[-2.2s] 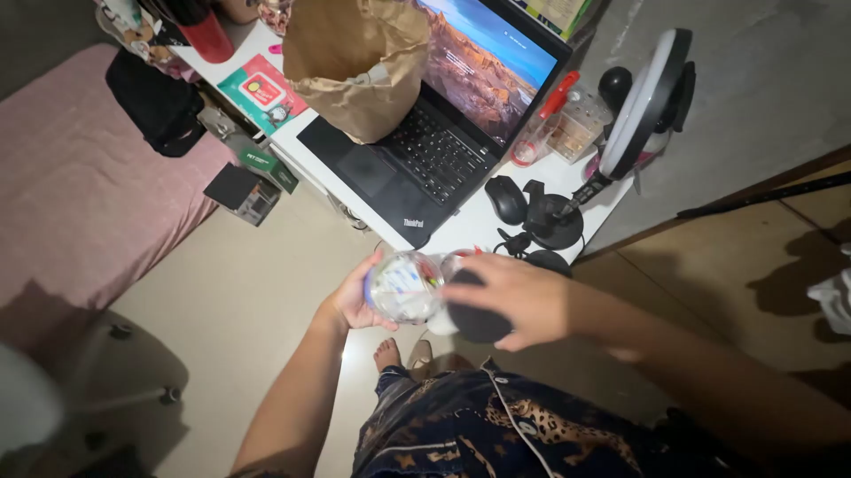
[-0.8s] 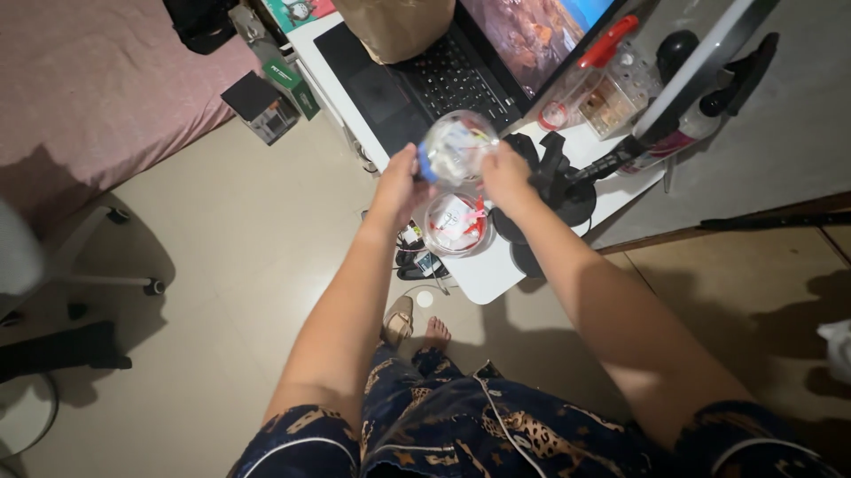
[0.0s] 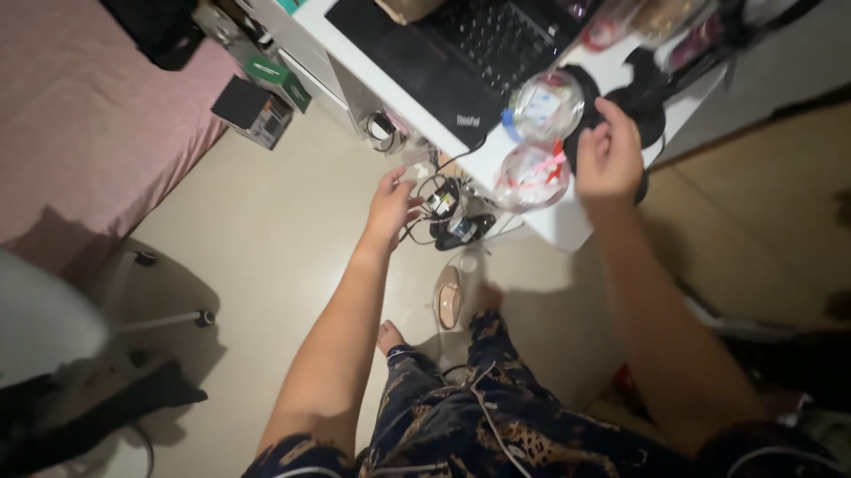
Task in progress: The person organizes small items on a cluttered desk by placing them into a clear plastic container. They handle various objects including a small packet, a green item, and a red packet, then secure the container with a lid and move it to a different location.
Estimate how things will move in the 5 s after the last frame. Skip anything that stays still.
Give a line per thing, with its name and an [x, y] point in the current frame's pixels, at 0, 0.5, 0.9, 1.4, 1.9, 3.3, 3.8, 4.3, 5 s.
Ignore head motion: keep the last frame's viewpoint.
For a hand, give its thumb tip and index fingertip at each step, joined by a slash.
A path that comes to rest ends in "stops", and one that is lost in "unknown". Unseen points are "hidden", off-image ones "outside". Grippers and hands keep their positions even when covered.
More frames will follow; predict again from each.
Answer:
small black and white disc with emblem: [468, 263] [468, 263] [468, 263] [485, 241] [381, 219] [567, 156] [561, 163] stops
clear packet with blue and white pads: [545, 106] [545, 106] [545, 106] [545, 106] [545, 106] [545, 106] [556, 81] [565, 127] [464, 95]
left hand: [410, 182]/[405, 169] [398, 227]/[394, 221] [383, 230]/[383, 225] [373, 218]/[376, 212] [379, 228]/[382, 222] [535, 216]/[525, 182] [529, 181]/[514, 141] [517, 126]/[505, 121] [450, 110]/[443, 102]
right hand: [584, 135]/[595, 109] [507, 266]/[516, 255] [524, 270]/[550, 262] [524, 280]/[537, 285] [436, 255]/[440, 250] [548, 130]/[540, 93] [576, 97]/[570, 104] [593, 128]/[576, 129] [543, 126]/[545, 87]

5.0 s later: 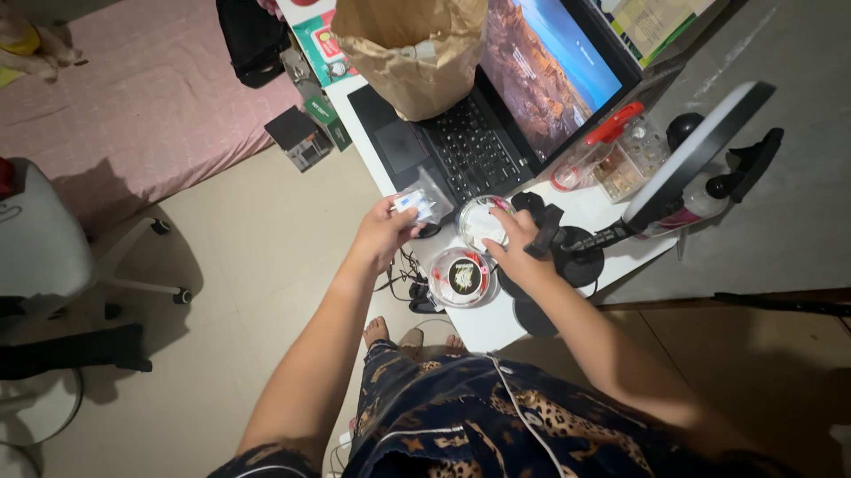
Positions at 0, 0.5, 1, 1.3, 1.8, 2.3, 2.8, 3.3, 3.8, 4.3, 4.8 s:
clear packet with blue and white pads: [420, 202] [445, 187] [445, 196] stops
stained white paper slip: [484, 226] [484, 232] [495, 279] [481, 289] [490, 300] [479, 305] [420, 177] [410, 178] stops
white charger block: hidden hidden hidden hidden hidden hidden hidden [472, 247] [483, 247] [461, 281] [457, 319]
left hand: [413, 208]/[412, 198] [435, 188]/[412, 179] [465, 256]/[463, 253] [467, 286]/[467, 287] [453, 295]/[466, 293] [451, 299]/[463, 285] [407, 184]/[411, 180] [432, 242]/[421, 221] [468, 261]/[468, 225] [457, 299]/[462, 263] [452, 339]/[463, 302]
right hand: [487, 240]/[493, 210] [493, 249]/[497, 237] [518, 286]/[521, 284] [510, 306]/[513, 302] [523, 300]/[528, 301] [509, 307]/[511, 306] [488, 254]/[490, 243] [476, 263]/[476, 235] [488, 258]/[493, 241] [470, 299]/[477, 258] [466, 337]/[477, 300]

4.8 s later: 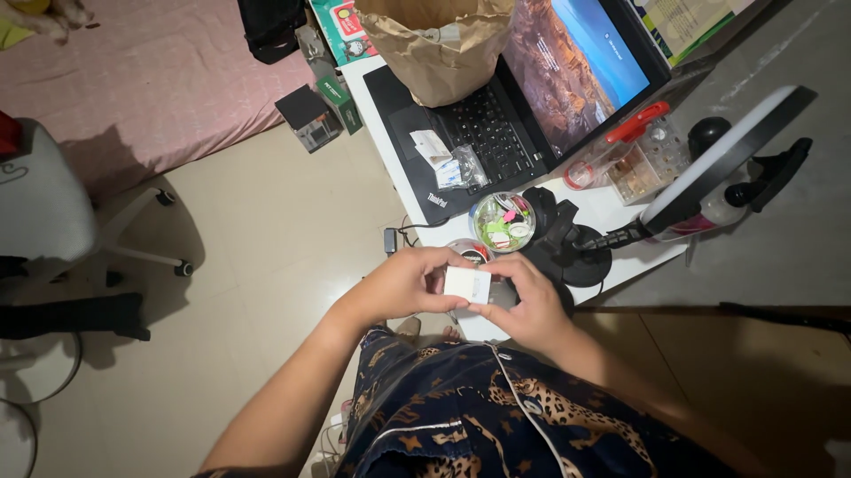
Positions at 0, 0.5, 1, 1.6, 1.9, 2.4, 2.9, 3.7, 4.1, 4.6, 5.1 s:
white charger block: [467, 284] [472, 290] [525, 285] [572, 213] [557, 192] stops
small clear plastic ring: hidden hidden hidden hidden hidden [436, 238] [463, 272] stops
thin black clip: hidden hidden hidden hidden hidden hidden hidden hidden hidden [493, 228] [476, 210]
coiled white cable: hidden hidden hidden hidden hidden hidden hidden [504, 213] [507, 216] [512, 214] [532, 202]
left hand: [459, 307]/[472, 273] [470, 305]/[473, 279] [469, 287]/[467, 255] [480, 226]/[484, 216] [478, 219]/[479, 217] [421, 219]/[425, 225] [444, 278]/[442, 264] [465, 263]/[463, 239] [477, 250]/[480, 226] [487, 237]/[482, 228] [486, 216]/[483, 221]
right hand: [473, 307]/[486, 271] [479, 313]/[483, 283] [521, 296]/[528, 272] [550, 236]/[559, 217] [515, 248]/[520, 233] [488, 237]/[494, 224] [497, 236]/[500, 220] [503, 226]/[507, 203] [500, 222]/[501, 209] [502, 223]/[510, 214] [524, 212]/[533, 195]

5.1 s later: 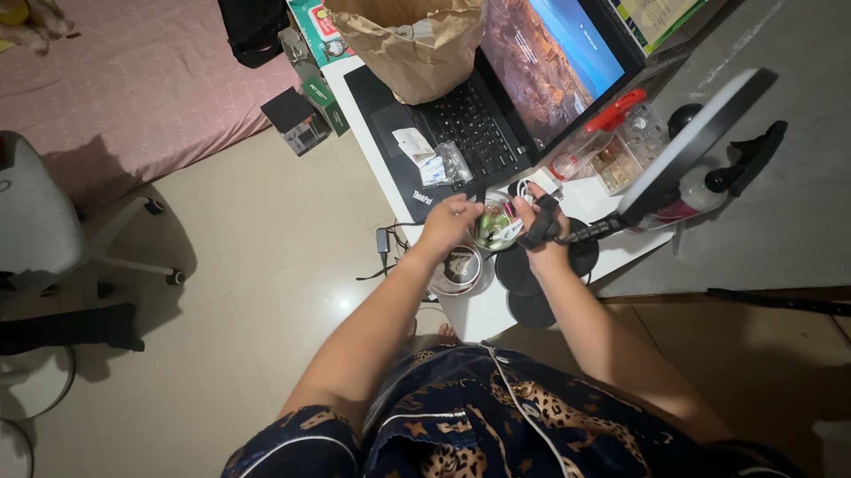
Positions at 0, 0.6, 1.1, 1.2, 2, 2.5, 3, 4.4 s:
thin black clip: [471, 202] [438, 190] [436, 181] [439, 179] [426, 1] hidden hidden hidden
coiled white cable: [527, 193] [487, 252] [455, 270] [455, 270] [474, 271] stops
left hand: [480, 208]/[478, 213] [435, 191]/[448, 199] [429, 185]/[442, 202] [429, 183]/[444, 198] outside [428, 124]/[431, 83] [465, 239]/[471, 218] [468, 215]/[473, 218]
right hand: [518, 202]/[528, 184] [502, 240]/[500, 230] [463, 289]/[448, 271] [462, 285]/[447, 260] [509, 229]/[516, 209] [494, 219]/[496, 215] [482, 218]/[485, 212] [528, 206]/[516, 201]

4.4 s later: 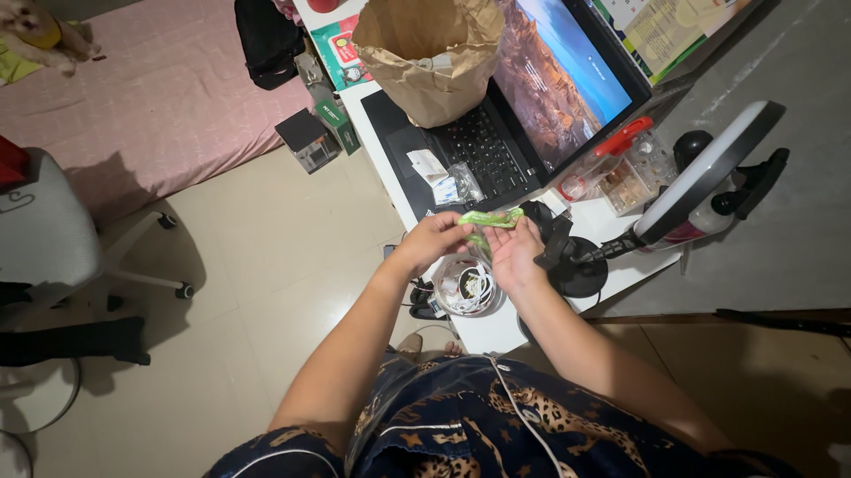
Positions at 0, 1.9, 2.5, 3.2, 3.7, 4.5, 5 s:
pink hair tie with yellow bead: hidden [543, 227] [508, 232] [489, 237] [503, 246] [482, 243] [471, 269]
small white scrap: hidden [536, 233] [497, 243] [469, 243] [380, 4] hidden hidden
left hand: [469, 227]/[473, 230] outside [498, 257]/[497, 224] [469, 250]/[467, 240] [385, 21]/[377, 30] [473, 248]/[474, 236] [459, 274]/[465, 264]
right hand: [526, 218]/[515, 214] [547, 234]/[551, 218] [521, 228]/[510, 223] [510, 224]/[487, 232] [513, 227]/[497, 226] [493, 240]/[477, 238] [517, 238]/[519, 226]

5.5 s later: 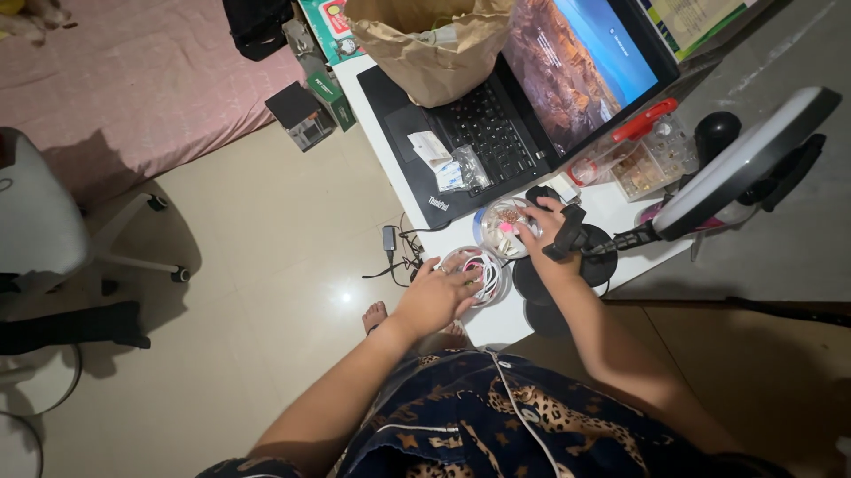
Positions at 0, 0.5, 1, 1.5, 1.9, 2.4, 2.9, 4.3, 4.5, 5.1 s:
red foil packet: hidden [507, 234] [500, 253] [497, 257] [508, 262] [519, 267] [521, 270] [517, 301] [526, 305] [523, 306]
left hand: [472, 304]/[481, 285] [463, 289]/[481, 276] [472, 280]/[471, 259] [469, 260]/[471, 272] [477, 275]/[480, 285] [491, 290]/[496, 299] [493, 298]/[500, 306] [480, 287]/[479, 308] [486, 303]/[482, 320] [488, 303]/[478, 315]
right hand: [519, 229]/[525, 214] [518, 251]/[515, 241] [516, 252]/[517, 248] [523, 262]/[521, 261] [545, 260]/[538, 259] [558, 250]/[548, 253] [559, 249]/[550, 257] [541, 319]/[551, 316] [556, 308]/[562, 312] [556, 293]/[557, 288]

